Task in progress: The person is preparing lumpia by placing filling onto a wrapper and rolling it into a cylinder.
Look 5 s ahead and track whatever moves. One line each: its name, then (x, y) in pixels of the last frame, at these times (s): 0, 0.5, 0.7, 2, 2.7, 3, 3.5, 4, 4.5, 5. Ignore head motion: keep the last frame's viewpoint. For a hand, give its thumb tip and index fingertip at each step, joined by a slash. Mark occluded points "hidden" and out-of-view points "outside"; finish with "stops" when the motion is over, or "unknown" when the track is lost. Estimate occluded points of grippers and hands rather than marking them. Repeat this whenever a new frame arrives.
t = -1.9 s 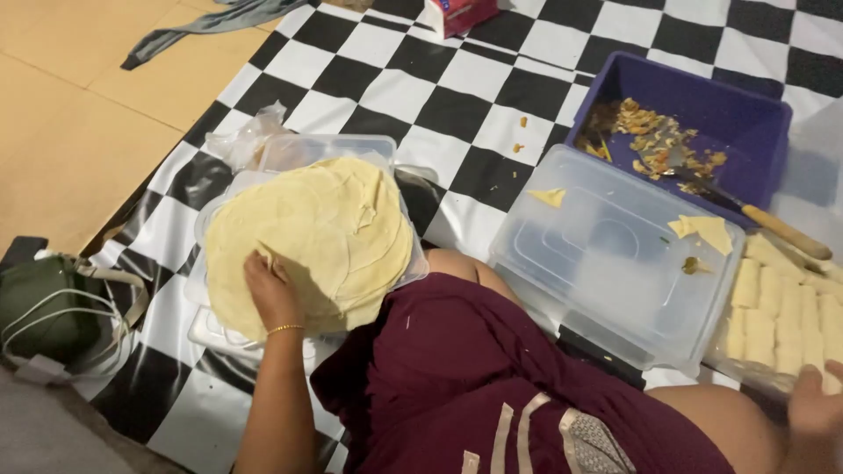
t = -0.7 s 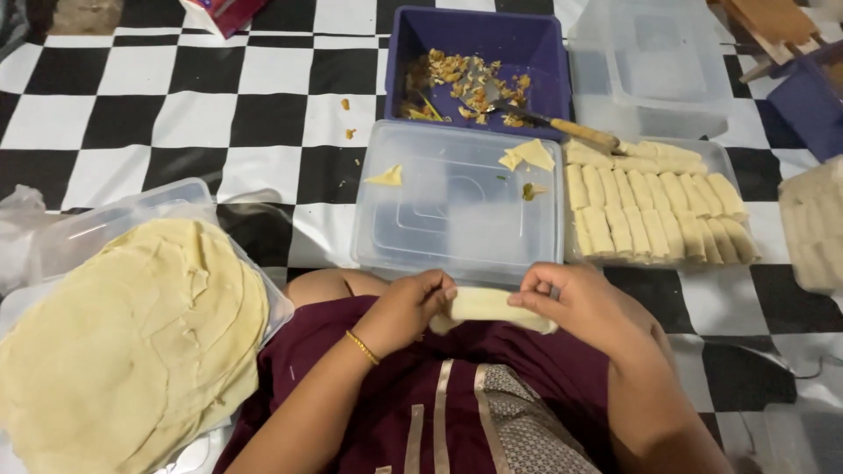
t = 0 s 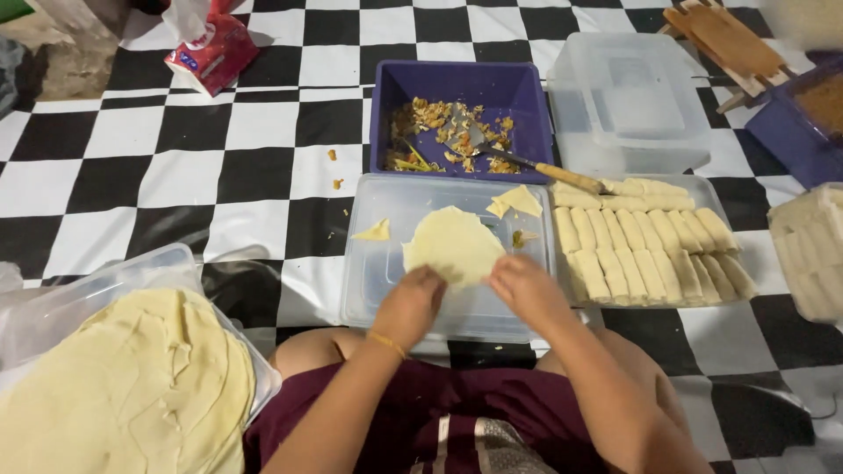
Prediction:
metal spatula with wooden handle: (527, 163) (520, 147) (531, 123) (559, 118) (557, 138) (553, 223) (574, 238) (526, 159) (527, 150) (527, 150)
portion of vegetable filling: hidden hidden hidden (498, 98) (479, 108) (469, 199) (463, 253) (463, 253) (465, 249) (462, 256)
left hand: (442, 292)/(441, 282) (421, 214)/(415, 190) (404, 214)/(399, 196) (395, 211)/(395, 202) (388, 209)/(392, 200) (446, 236)/(453, 209) (431, 243)/(435, 232) (437, 250)/(433, 248) (456, 250)/(447, 249) (459, 275)/(453, 256)
right hand: (493, 281)/(497, 282) (552, 173)/(559, 154) (589, 123)/(594, 121) (616, 149)/(617, 133) (637, 184)/(643, 165) (664, 275)/(654, 248) (676, 296)/(681, 271) (574, 187)/(577, 172) (481, 237)/(477, 230) (476, 268)/(468, 248)

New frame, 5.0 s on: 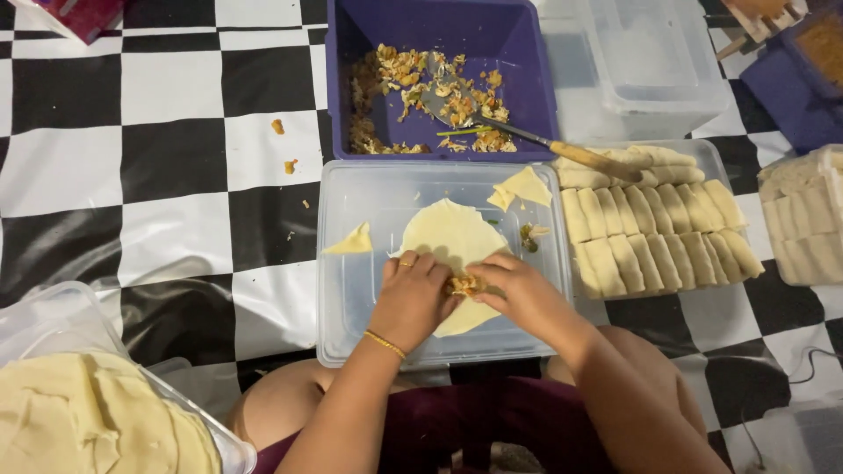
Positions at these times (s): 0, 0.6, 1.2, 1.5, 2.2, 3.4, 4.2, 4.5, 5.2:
round pale yellow lumpia wrapper: (454, 266) (454, 266) (454, 266) (454, 266) (435, 276) (453, 264) (448, 258) stops
portion of vegetable filling: (461, 284) (453, 287) (453, 285) (443, 292) (443, 292) (444, 284) hidden hidden hidden
left hand: (456, 303)/(447, 277) (432, 298)/(430, 290) (435, 305)/(425, 294) (431, 354)/(432, 338) (449, 383)/(447, 339) (426, 309)/(424, 297) (396, 310)/(387, 300) (410, 294)/(409, 289) (445, 311)/(443, 293)
right hand: (478, 298)/(467, 271) (483, 276)/(472, 276) (481, 285)/(467, 278) (493, 318)/(485, 310) (448, 282)/(430, 278) (487, 277)/(484, 274) (433, 301)/(422, 285) (485, 300)/(476, 267) (471, 287)/(463, 284)

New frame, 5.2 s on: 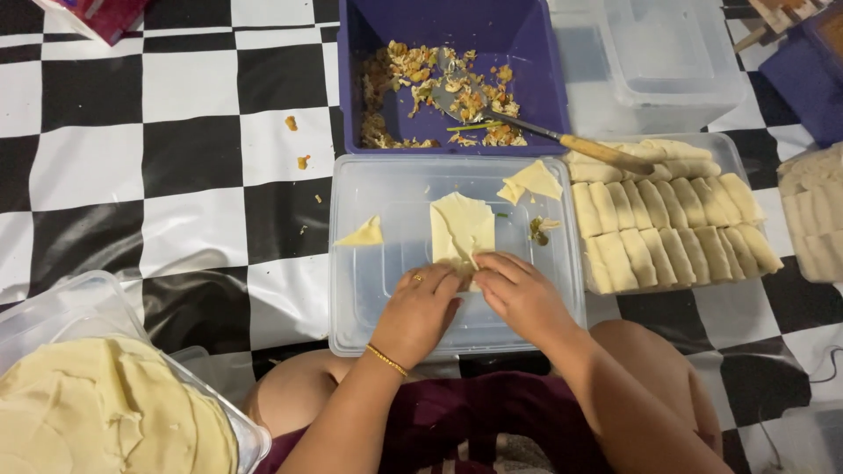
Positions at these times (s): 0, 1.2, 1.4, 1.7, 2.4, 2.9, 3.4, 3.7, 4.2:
round pale yellow lumpia wrapper: (462, 246) (466, 248) (466, 246) (465, 245) (461, 223) (464, 221) (462, 213) (467, 205) (487, 266)
left hand: (459, 302)/(456, 284) (458, 289)/(460, 266) (458, 289)/(454, 274) (460, 271)/(452, 261) (441, 214)/(433, 208) (450, 241)/(451, 216) (446, 210)/(437, 206) (446, 210)/(453, 200) (466, 270)/(487, 254)
right hand: (484, 278)/(476, 275) (474, 291)/(469, 260) (471, 290)/(470, 270) (480, 276)/(480, 256) (486, 221)/(477, 211) (477, 232)/(470, 217) (483, 217)/(483, 208) (483, 205)/(480, 200) (481, 249)/(483, 223)

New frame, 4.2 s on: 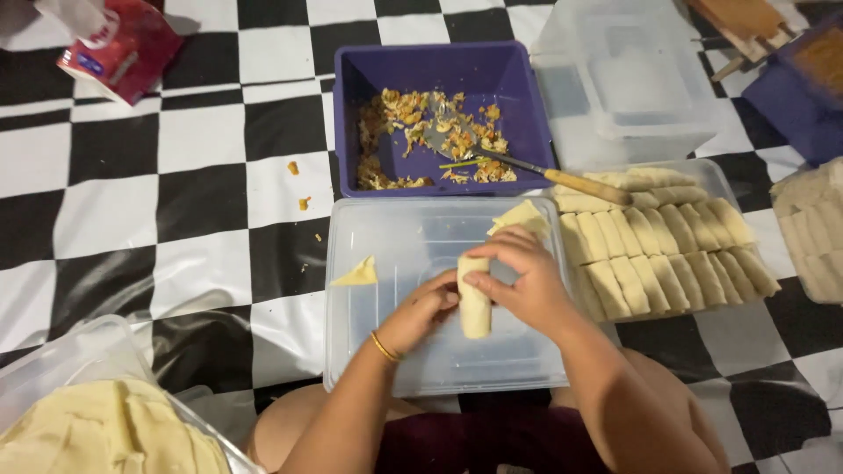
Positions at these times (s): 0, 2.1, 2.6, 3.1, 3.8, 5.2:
left hand: (453, 301)/(475, 284) outside outside outside outside outside

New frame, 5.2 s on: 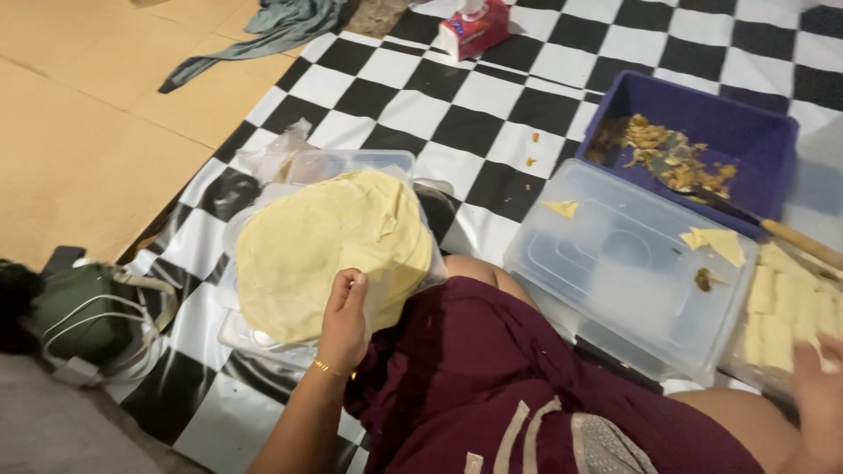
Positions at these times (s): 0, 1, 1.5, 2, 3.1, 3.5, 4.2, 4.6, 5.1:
metal spatula with wooden handle: (751, 219) (751, 219) (751, 219) (751, 219) (705, 189) (706, 193) (789, 238) (812, 311) (804, 236)
round pale yellow lumpia wrapper: (373, 279) (627, 357) (669, 272) (643, 271) (644, 253) stops
portion of vegetable filling: hidden hidden hidden hidden hidden (630, 152) (671, 179) (673, 248) (634, 269)
left hand: (360, 281)/(367, 282) (583, 327)/(587, 338) (640, 243)/(637, 249) (592, 328)/(606, 308) (599, 200)/(602, 190) (593, 197)/(596, 189) (586, 195)/(593, 190) (642, 249)/(654, 244) (615, 243)/(623, 237)
right hand: (808, 349)/(823, 343) (690, 356)/(669, 352) (721, 265)/(715, 273) (669, 332)/(665, 326) (755, 209)/(754, 200) (759, 225)/(759, 218) outside outside outside

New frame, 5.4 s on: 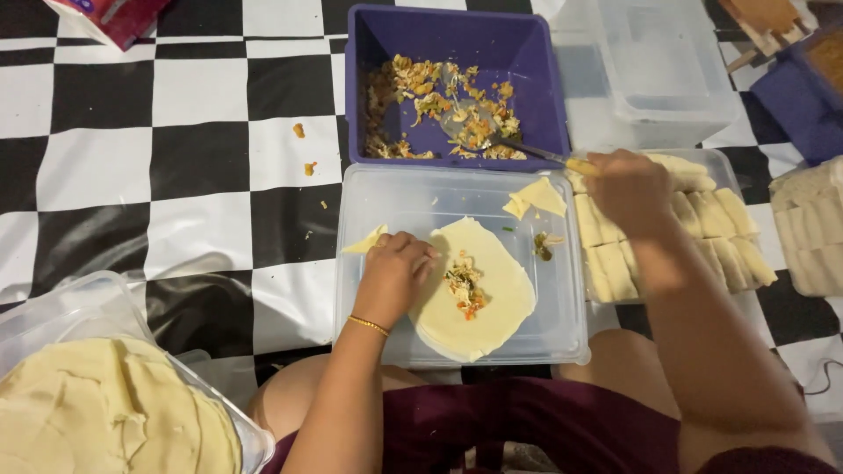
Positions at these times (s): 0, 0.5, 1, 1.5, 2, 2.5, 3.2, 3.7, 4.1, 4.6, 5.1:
left hand: (430, 270)/(429, 256) (448, 299)/(444, 290) (454, 309)/(451, 292) (455, 312)/(450, 299) (450, 299)/(443, 293) (441, 303)/(439, 287) (442, 313)/(440, 293) (445, 315)/(451, 278) (453, 315)/(446, 289) (459, 322)/(454, 282) (449, 315)/(437, 294)
right hand: (593, 179)/(594, 159) (475, 288)/(479, 282) (552, 257)/(546, 244) (476, 310)/(476, 292) (493, 285)/(495, 284) (484, 296)/(483, 298) (484, 287)/(480, 277) (488, 284)/(471, 282) (498, 180)/(491, 172) (487, 294)/(475, 281) (489, 303)/(487, 302)

